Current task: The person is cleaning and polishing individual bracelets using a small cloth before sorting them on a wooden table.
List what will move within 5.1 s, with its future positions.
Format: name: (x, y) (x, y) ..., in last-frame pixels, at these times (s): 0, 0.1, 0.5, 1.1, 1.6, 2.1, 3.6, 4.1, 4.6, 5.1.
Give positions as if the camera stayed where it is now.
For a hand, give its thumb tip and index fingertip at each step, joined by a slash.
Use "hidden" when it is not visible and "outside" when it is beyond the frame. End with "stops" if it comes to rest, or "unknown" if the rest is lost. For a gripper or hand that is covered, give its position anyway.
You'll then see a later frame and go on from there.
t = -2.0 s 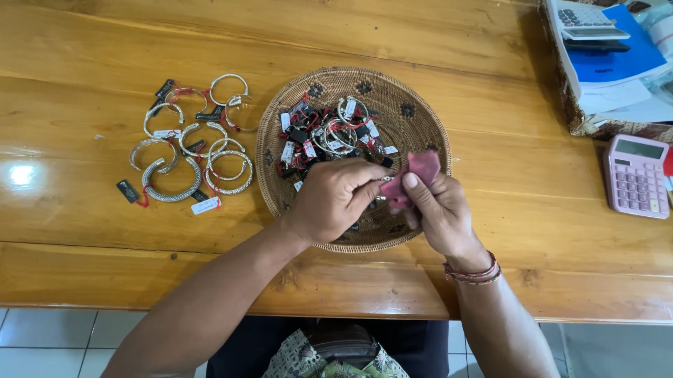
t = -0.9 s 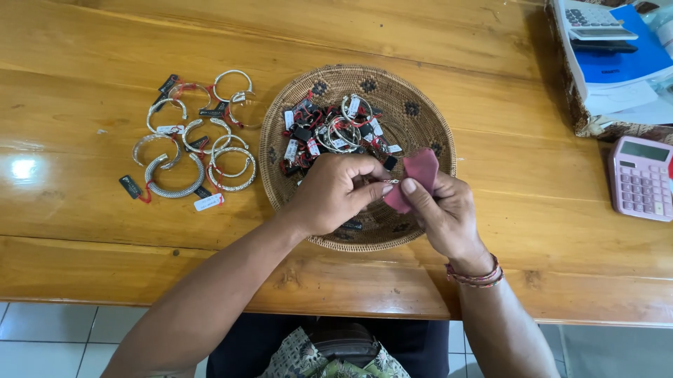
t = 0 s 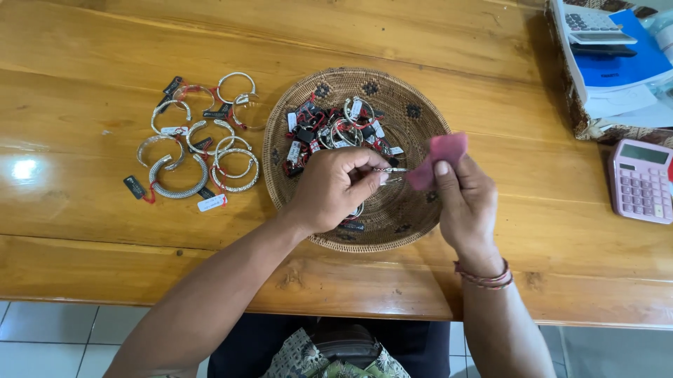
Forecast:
pink polishing cloth: (440, 155) (427, 172) (403, 181) (406, 190) (399, 188) (392, 171) (406, 178) (407, 202) (399, 188) (396, 188)
thin silver bracelet with tags: (390, 173) (393, 175) (388, 185) (389, 188) (379, 185) (368, 181) (387, 176) (388, 183) (380, 183) (387, 186)
left hand: (383, 171)/(388, 171) (383, 173)/(389, 171) (389, 185)/(393, 185) (390, 186)/(397, 183) (386, 186)/(393, 180) (376, 172)/(387, 166) (376, 165)/(387, 166) (377, 163)/(385, 168) (380, 166)/(389, 172) (383, 176)/(394, 177)
right hand: (442, 158)/(429, 164) (431, 173)/(427, 162) (405, 189)/(410, 207) (399, 195)/(406, 218) (389, 189)/(401, 215) (385, 173)/(392, 197) (394, 184)/(391, 202) (408, 183)/(384, 197) (393, 197)/(389, 211) (397, 187)/(393, 218)

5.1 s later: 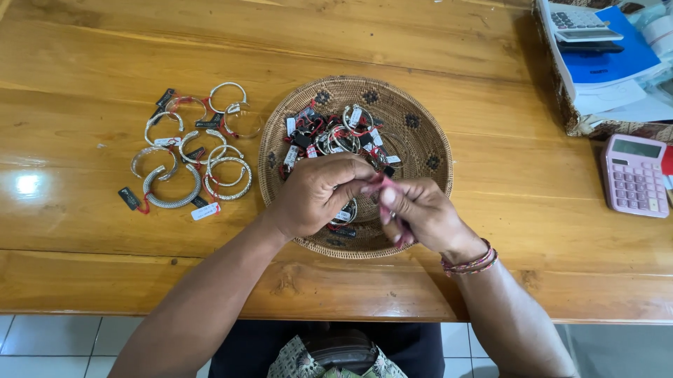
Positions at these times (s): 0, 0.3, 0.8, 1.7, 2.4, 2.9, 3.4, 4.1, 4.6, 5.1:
pink polishing cloth: (386, 192) (389, 188) (405, 191) (428, 169) (392, 184) (402, 177) (411, 185) (408, 188) (402, 198) (396, 181)
thin silver bracelet with tags: (374, 191) (381, 199) (381, 177) (367, 163) (374, 181) (381, 191) (382, 183) (380, 195) (377, 194) (376, 179)
left hand: (370, 181)/(381, 182) (370, 181)/(381, 177) (383, 202)/(383, 180) (355, 166)/(351, 181) (373, 192)/(378, 201) (372, 203)/(379, 203) (378, 197)/(382, 195) (383, 201)/(375, 213) (378, 201)/(376, 213) (371, 185)/(378, 205)
right hand: (386, 191)/(384, 222) (381, 189)/(372, 200) (407, 182)/(383, 166) (416, 179)/(411, 176) (383, 178)/(388, 206) (400, 166)/(396, 188) (405, 174)/(392, 193) (386, 186)/(396, 211) (389, 182)/(389, 209) (385, 180)/(381, 183)

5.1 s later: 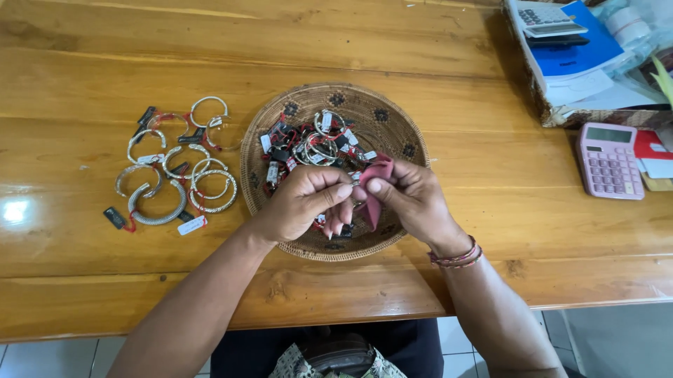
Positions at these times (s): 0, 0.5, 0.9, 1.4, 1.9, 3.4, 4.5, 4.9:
pink polishing cloth: (375, 183) (385, 192) (387, 196) (374, 197) (373, 204) (361, 210) (367, 185) (371, 183)
thin silver bracelet with tags: (355, 182) (361, 189) (360, 189) (355, 188) (356, 190) (349, 206) (355, 198) (358, 201)
left hand: (351, 188)/(359, 207) (352, 194)/(360, 211) (353, 195)/(361, 212) (347, 190)/(356, 205) (349, 191)/(357, 207) (359, 208)/(363, 224) (357, 205)/(362, 213) (359, 207)/(361, 216)
right hand: (365, 182)/(362, 185) (371, 185)/(370, 205) (366, 183)/(365, 189) (366, 189)/(370, 179) (363, 198)/(368, 222) (357, 199)/(367, 223) (368, 188)/(368, 205) (365, 191)/(370, 208)

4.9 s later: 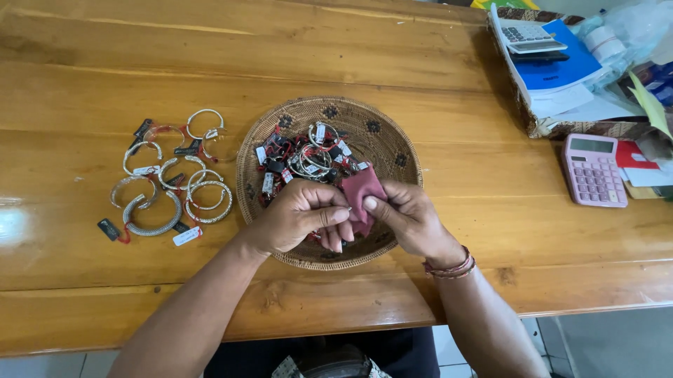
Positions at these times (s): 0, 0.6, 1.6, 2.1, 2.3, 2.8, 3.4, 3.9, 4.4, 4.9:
pink polishing cloth: (362, 193) (358, 192) (374, 198) (372, 201) (368, 214) (367, 213) (368, 213) (367, 210) (373, 206) (372, 212)
left hand: (351, 217)/(353, 226) (353, 220)/(356, 225) (346, 213)/(353, 217) (343, 206)/(346, 218) (345, 215)/(348, 226) (347, 220)/(351, 229) (347, 218)/(351, 229) (348, 217)/(351, 227) (339, 202)/(340, 216) (346, 213)/(349, 226)
right hand: (356, 201)/(361, 217) (358, 203)/(368, 208) (364, 199)/(354, 205) (366, 199)/(362, 227) (362, 210)/(342, 208) (364, 203)/(364, 224) (354, 212)/(361, 239) (355, 206)/(361, 232) (357, 207)/(357, 221) (359, 206)/(364, 231)

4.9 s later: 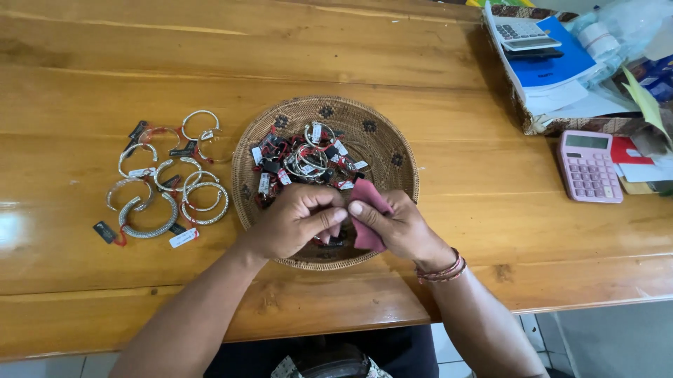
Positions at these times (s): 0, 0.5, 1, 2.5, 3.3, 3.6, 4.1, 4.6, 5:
pink polishing cloth: (368, 210) (365, 210) (373, 215) (339, 210) (339, 220) (339, 222) (338, 221) (338, 209) (337, 208)
thin silver bracelet with tags: (346, 210) (346, 213) (348, 207) (333, 187) (340, 194) (342, 198) (342, 196) (337, 185) (337, 184)
left hand: (342, 211)/(345, 224) (347, 214)/(349, 228) (343, 206)/(348, 221) (328, 184)/(335, 197) (335, 192)/(340, 206) (345, 196)/(347, 213) (340, 193)/(343, 209) (331, 185)/(334, 201) (332, 185)/(337, 201)
right hand: (356, 204)/(361, 230) (347, 206)/(350, 232) (351, 199)/(353, 221) (361, 203)/(356, 214) (355, 203)/(354, 225) (351, 204)/(351, 227) (351, 205)/(352, 229) (349, 192)/(350, 217) (350, 193)/(349, 218)

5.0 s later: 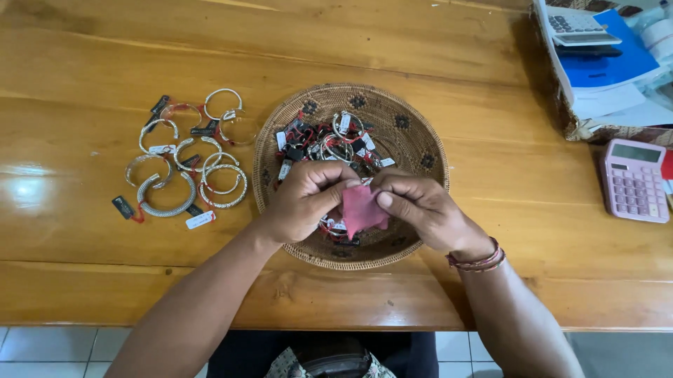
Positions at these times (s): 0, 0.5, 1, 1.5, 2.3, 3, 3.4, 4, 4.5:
pink polishing cloth: (362, 209) (366, 201) (363, 206) (363, 198) (366, 204) (369, 215) (369, 213) (405, 148) (373, 184)
left hand: (358, 184)/(362, 201) (360, 177)/(364, 193) (366, 187)/(368, 201) (363, 178)/(366, 199) (365, 177)/(368, 194) (367, 186)/(373, 199) (361, 183)/(367, 192) (349, 167)/(354, 181) (352, 169)/(361, 184)
right hand: (378, 194)/(373, 220) (383, 187)/(378, 214) (373, 191)/(373, 216) (378, 184)/(374, 206) (381, 187)/(378, 218) (384, 200)/(381, 228) (391, 200)/(382, 223) (424, 154)/(417, 157) (383, 199)/(377, 202)

